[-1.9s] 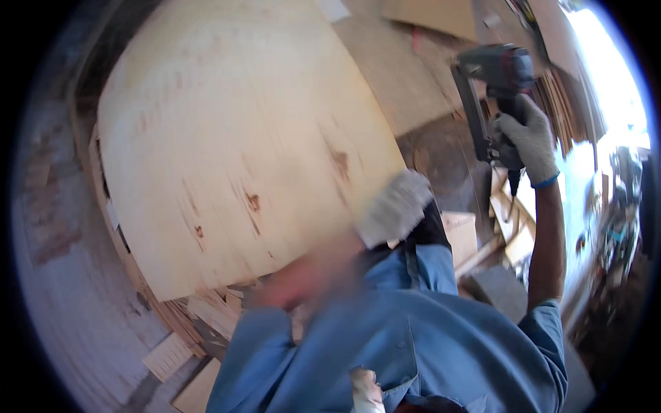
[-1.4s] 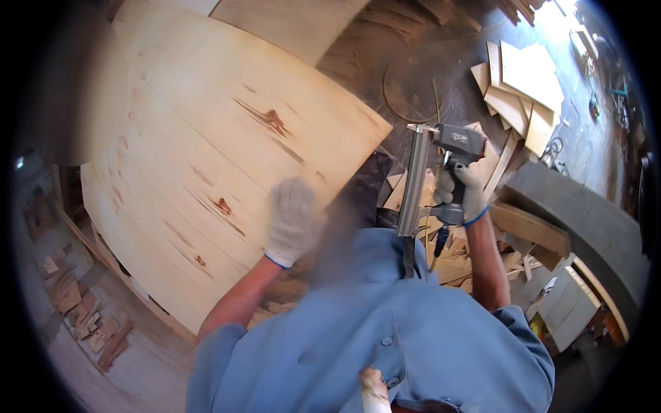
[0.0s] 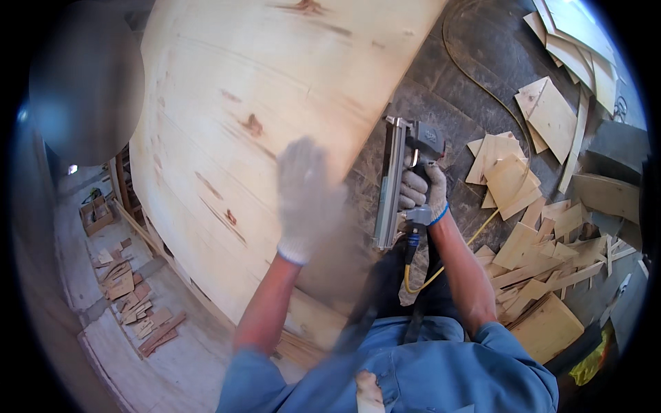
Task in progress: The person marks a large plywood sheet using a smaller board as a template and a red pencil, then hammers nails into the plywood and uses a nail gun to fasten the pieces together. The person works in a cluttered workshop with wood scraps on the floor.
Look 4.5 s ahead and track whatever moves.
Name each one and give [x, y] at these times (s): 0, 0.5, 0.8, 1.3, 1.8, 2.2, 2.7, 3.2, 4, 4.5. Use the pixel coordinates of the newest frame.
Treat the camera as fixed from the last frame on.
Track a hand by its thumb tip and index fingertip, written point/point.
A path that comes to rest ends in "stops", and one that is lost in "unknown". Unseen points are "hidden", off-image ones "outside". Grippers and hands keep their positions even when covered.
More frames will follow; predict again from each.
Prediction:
large plywood sheet: [222, 103] [222, 103] [222, 103] [222, 103] [222, 103] [222, 103] [222, 103] [238, 229] [196, 154] [197, 124]
pneumatic nail gun: [408, 173] [334, 255] [328, 261] [302, 294] [274, 336] [273, 337] [275, 338] [280, 331] [476, 270] [529, 19]
left hand: [339, 189]/[317, 150] [288, 277]/[266, 262] [289, 279]/[266, 264] [272, 308]/[251, 301] [265, 319]/[248, 315] [263, 320]/[249, 315] [254, 325]/[260, 317] [256, 325]/[261, 317] [320, 285]/[332, 267] [332, 244]/[345, 231]
right hand: [431, 161]/[413, 162] [383, 207]/[367, 219] [378, 224]/[359, 230] [351, 253]/[336, 264] [321, 298]/[308, 303] [318, 300]/[308, 305] [303, 310]/[307, 317] [309, 302]/[306, 304] [505, 236]/[512, 216] [549, 71]/[548, 62]

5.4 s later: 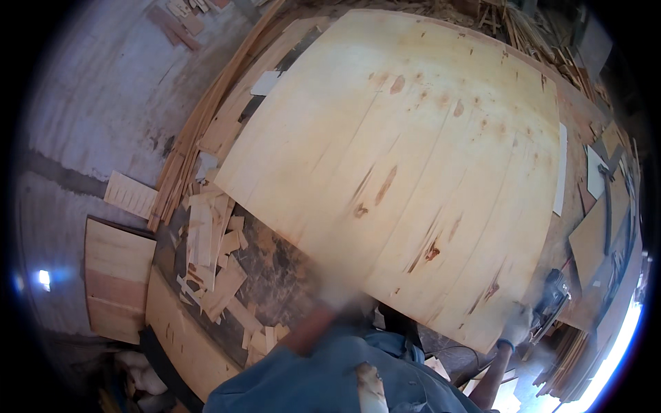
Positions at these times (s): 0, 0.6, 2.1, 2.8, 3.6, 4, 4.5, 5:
large plywood sheet: [413, 150] [409, 132] [361, 154] [352, 143] [356, 144] [354, 146] [351, 153] [352, 164]
left hand: [353, 280]/[356, 273] [317, 250]/[326, 248] [262, 298]/[255, 290] [196, 227]/[193, 226] [230, 242]/[235, 243] [224, 224]/[221, 228] [226, 232]/[221, 228] [220, 223]/[215, 217]
right hand: [516, 308]/[520, 307] [539, 297]/[535, 297] [440, 251]/[423, 247] [286, 264]/[292, 256] [413, 268]/[400, 259] [376, 303]/[377, 294] [479, 297]/[477, 306] [445, 336]/[445, 339]

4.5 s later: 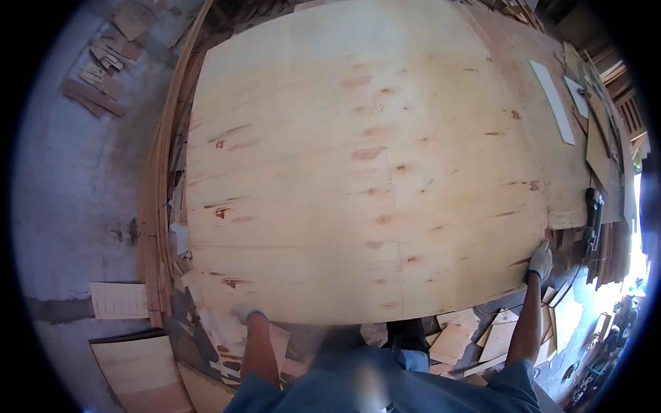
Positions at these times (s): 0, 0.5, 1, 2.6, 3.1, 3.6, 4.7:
large plywood sheet: [356, 160] [359, 171] [358, 193] [436, 162] [456, 170] [433, 182] [454, 226]
pneumatic nail gun: [593, 217] [593, 217] [593, 217] [593, 217] [593, 217] [591, 212] [516, 328]
left hand: [258, 308]/[248, 306] [244, 300]/[233, 296] [204, 268]/[195, 258] [246, 279]/[260, 268] [298, 311]/[314, 312] [387, 311]/[390, 302] [419, 312]/[427, 306]
right hand: [548, 241]/[544, 249] [531, 287]/[526, 290] [451, 368]/[449, 364] [550, 278]/[552, 278] [573, 260]/[572, 263] [580, 219]/[588, 218] [526, 324]/[516, 321]

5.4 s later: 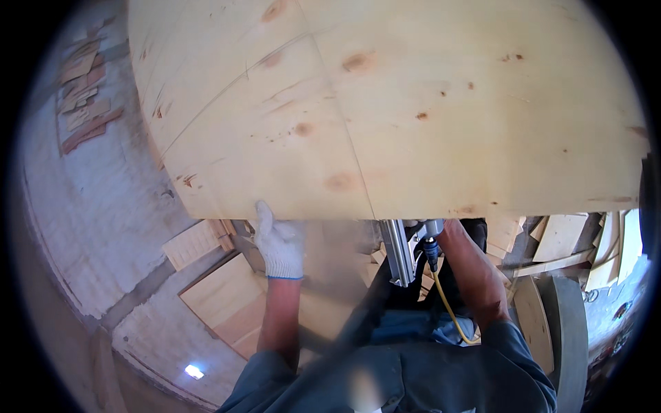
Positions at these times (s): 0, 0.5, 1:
large plywood sheet: [367, 77] [370, 77] outside
pneumatic nail gun: [410, 245] [396, 242] [514, 233]
left hand: [258, 203]/[268, 187] [269, 211]/[284, 193] [527, 214]/[533, 202]
right hand: [419, 173]/[399, 175] [426, 173]/[410, 176] [529, 186]/[518, 187]

